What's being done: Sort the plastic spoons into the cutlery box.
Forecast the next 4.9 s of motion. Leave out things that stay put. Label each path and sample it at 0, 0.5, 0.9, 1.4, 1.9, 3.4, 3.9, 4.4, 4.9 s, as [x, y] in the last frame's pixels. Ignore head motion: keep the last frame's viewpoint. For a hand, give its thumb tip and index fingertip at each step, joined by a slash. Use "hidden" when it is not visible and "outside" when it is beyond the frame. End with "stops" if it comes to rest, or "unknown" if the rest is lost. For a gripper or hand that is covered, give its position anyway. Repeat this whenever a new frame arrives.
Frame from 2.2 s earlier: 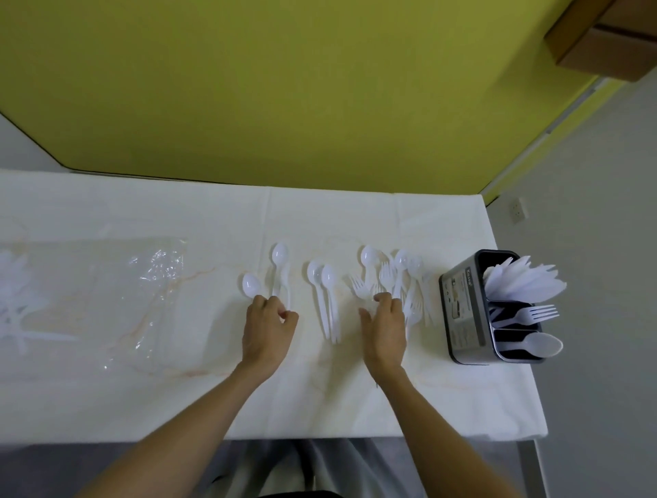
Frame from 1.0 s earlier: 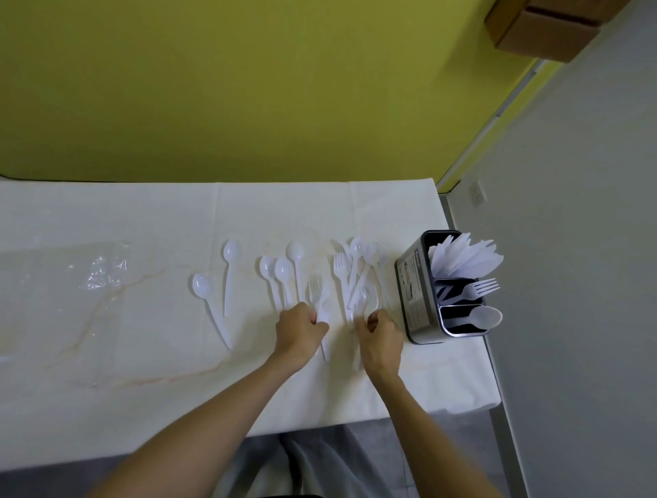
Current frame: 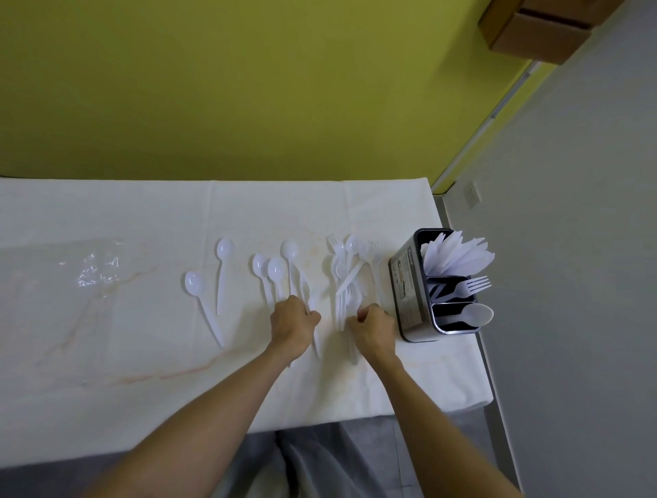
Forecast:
white plastic spoon: [339, 287] [339, 287] [339, 287] [339, 287] [339, 287] [339, 287] [339, 287] [339, 287] [330, 271]
bunch of white plastic forks: [306, 303] [301, 305] [302, 304] [305, 304] [317, 314] [381, 262] [451, 282] stops
bunch of white plastic forks: [353, 313] [347, 299] [349, 303] [359, 305] [352, 321] [505, 272] [488, 289] [465, 287] [465, 287]
left hand: [310, 316]/[300, 322] [304, 307]/[293, 310] [308, 305]/[294, 309] [306, 302]/[298, 311] [325, 304]/[310, 311] [386, 262]/[387, 266] [451, 293]/[442, 290] [393, 287]/[409, 268] [334, 292]/[345, 276]
right hand: [354, 319]/[359, 326] [339, 284]/[345, 286] [342, 286]/[353, 286] [355, 307]/[362, 316] [341, 330]/[354, 333] [480, 273]/[481, 280] [467, 293]/[486, 303] [505, 276]/[499, 278] [370, 289]/[375, 275]

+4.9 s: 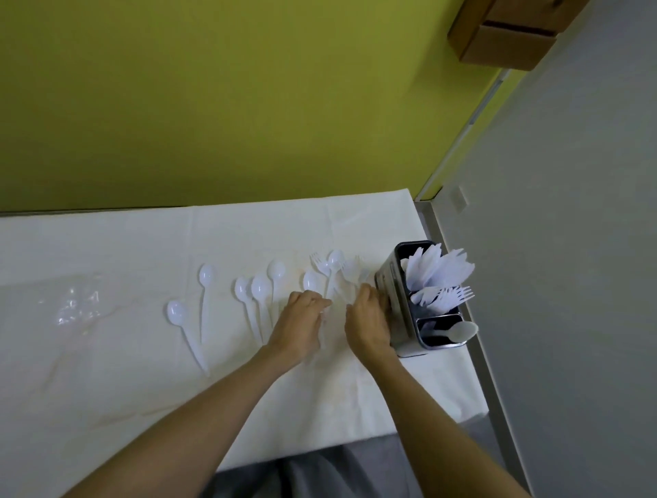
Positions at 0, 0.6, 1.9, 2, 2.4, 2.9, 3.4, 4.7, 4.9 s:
white plastic spoon: [312, 292] [320, 319] [277, 328] stops
white plastic spoon: [331, 277] [302, 273] [289, 284] [292, 286] [301, 288] [289, 284] stops
white plastic spoon: [354, 282] [352, 285] [331, 295] [331, 295] [331, 295] [331, 295] [331, 295] [331, 295] [324, 289]
white plastic fork: [331, 276] [310, 282] [285, 288] [289, 287] [299, 290] [312, 316] [405, 272] hidden hidden
white plastic fork: hidden [362, 288] [346, 297] [348, 297] [349, 300] [353, 301] [468, 290] hidden hidden
left hand: [319, 312]/[330, 295] [315, 305]/[315, 306] [285, 308]/[292, 303] [292, 313]/[295, 309] [286, 318]/[294, 301] [313, 324]/[310, 308] [407, 290]/[404, 288] [212, 339]/[194, 337] [197, 350]/[175, 355]
right hand: [356, 306]/[360, 291] [369, 300]/[369, 287] [345, 304]/[348, 305] [345, 308]/[350, 306] [347, 314]/[350, 308] [352, 313]/[353, 316] [457, 297]/[455, 305] [328, 313]/[336, 301] [325, 310]/[331, 298]

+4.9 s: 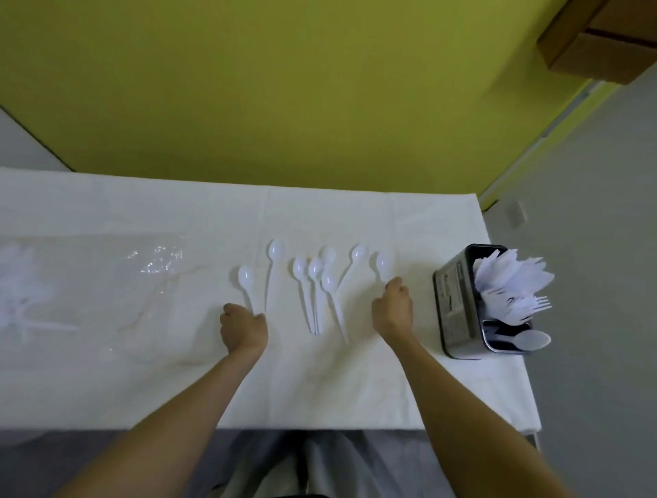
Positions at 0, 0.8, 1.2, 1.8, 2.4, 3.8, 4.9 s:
white plastic spoon: [249, 295] [301, 291] [301, 292] [274, 298] [269, 292] [490, 292] [524, 342]
white plastic spoon: [270, 274] [306, 292] [303, 293] [275, 299] [271, 293] [483, 290] [514, 338]
white plastic spoon: [304, 293] [311, 294] [304, 294] [276, 300] [272, 293] [476, 289] [504, 335]
white plastic spoon: [316, 294] [316, 294] [303, 293] [275, 299] [270, 292] [484, 290] [515, 339]
white plastic spoon: [327, 269] [327, 269] [327, 269] [327, 279] [326, 287] [573, 333] [523, 339]
white plastic spoon: [336, 305] [336, 305] [328, 306] [315, 286] [319, 293] [589, 347] [553, 349]
white plastic spoon: [348, 269] [359, 285] [344, 304] [324, 284] [325, 290] [575, 333] [525, 340]
white plastic spoon: [386, 279] [360, 291] [345, 302] [323, 282] [323, 289] [585, 336] [541, 345]
left hand: [260, 317]/[240, 318] [312, 300]/[297, 310] [309, 298]/[294, 297] [282, 303]/[272, 308] [278, 296]/[272, 298] [501, 298]/[488, 303] [501, 352]/[510, 317]
right hand: [383, 299]/[389, 290] [357, 290]/[364, 294] [324, 310]/[351, 310] [311, 279]/[327, 281] [315, 286]/[329, 284] [562, 334]/[574, 340] [521, 351]/[546, 328]

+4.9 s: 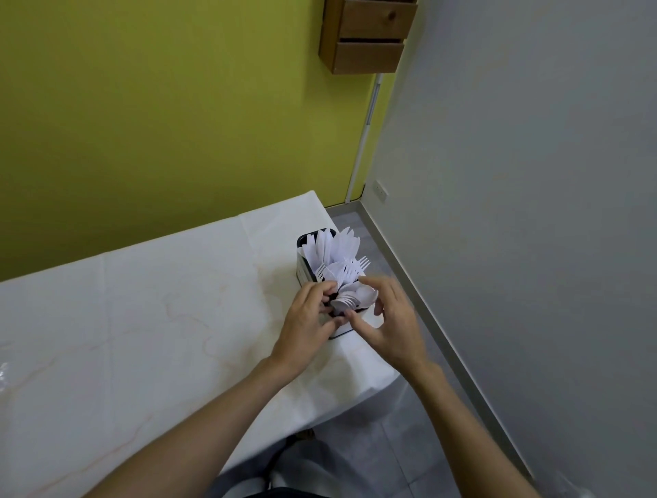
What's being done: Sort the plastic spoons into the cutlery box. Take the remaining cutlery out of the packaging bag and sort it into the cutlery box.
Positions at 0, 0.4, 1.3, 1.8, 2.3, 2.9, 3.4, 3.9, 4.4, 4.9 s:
clear plastic packaging bag: [3, 380] [3, 380] outside outside outside outside [8, 459] [65, 419] [101, 417] [105, 400]
pile of white plastic cutlery: hidden hidden outside outside outside outside outside outside [48, 426] [69, 416]
left hand: [342, 317]/[337, 285] [301, 316]/[299, 288] outside [143, 411]/[156, 407] [167, 355]/[174, 359] [153, 354]/[166, 368] [107, 359]/[102, 380] [133, 362]/[142, 352] [122, 401]/[106, 393] [26, 419]/[35, 423]
right hand: [348, 309]/[360, 283] [344, 291]/[338, 272] [51, 421]/[59, 391] [164, 373]/[162, 381] [172, 369]/[184, 388] [175, 351]/[169, 361] [222, 327]/[234, 311] [200, 357]/[205, 362] [231, 345]/[238, 352] [251, 316]/[240, 329]

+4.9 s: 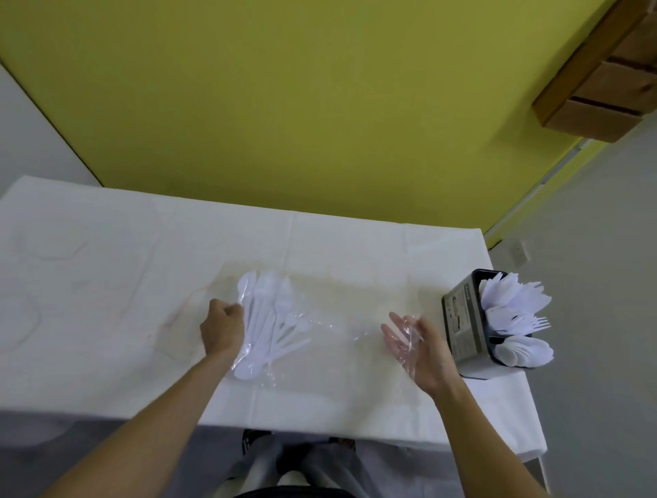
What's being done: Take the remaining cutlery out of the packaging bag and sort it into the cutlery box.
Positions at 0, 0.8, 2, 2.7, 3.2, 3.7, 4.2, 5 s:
clear plastic packaging bag: [318, 329] [331, 314] [281, 312] [275, 313] [262, 313] [207, 315] [256, 308] [256, 308]
pile of white plastic cutlery: [267, 323] [347, 335] [355, 338] [378, 335] [380, 329] [375, 327] stops
left hand: [232, 309]/[233, 315] [249, 256]/[249, 267] [290, 323]/[272, 298] [283, 323]/[253, 307] [324, 324]/[314, 302] [292, 336]/[283, 307] [315, 344]/[308, 325] [358, 330]/[346, 333]
right hand: [413, 318]/[402, 325] [384, 321]/[389, 337] [326, 373]/[309, 335] [369, 368]/[355, 349] [374, 362]/[361, 328] [376, 341]/[380, 315] [390, 344]/[398, 329] [385, 323]/[392, 331]

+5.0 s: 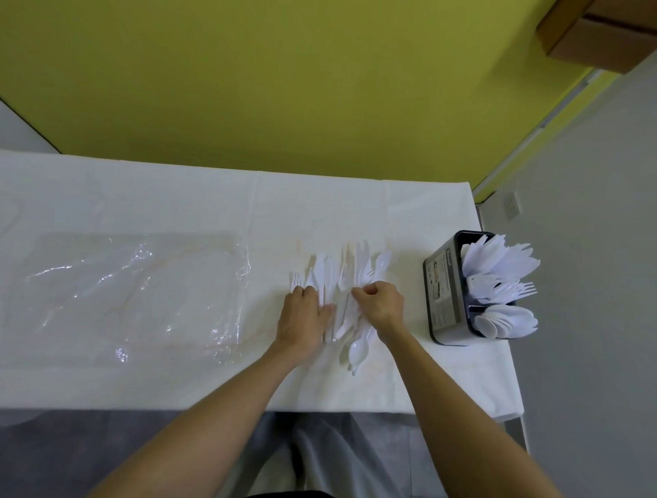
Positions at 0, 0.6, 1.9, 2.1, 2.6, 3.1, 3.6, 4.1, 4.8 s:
white plastic knife: [319, 287] [305, 286] [476, 237] [480, 237] [487, 256] hidden hidden hidden hidden
white plastic knives: [364, 282] [362, 280] [514, 247] [507, 247] [500, 250] [500, 252] [500, 255] stops
left hand: [329, 303]/[316, 306] [307, 305]/[299, 311] [481, 253]/[467, 257] [481, 255]/[471, 258] [476, 266]/[476, 253] [468, 260]/[467, 273] [436, 267]/[447, 256] [323, 320]/[330, 297] [280, 312]/[294, 297]
right hand: [359, 293]/[366, 303] [345, 293]/[354, 294] [495, 249]/[512, 262] [506, 247]/[517, 256] [512, 235]/[514, 234] [506, 240]/[506, 216] [495, 262]/[500, 224] [377, 315]/[378, 302] [326, 311]/[331, 311]

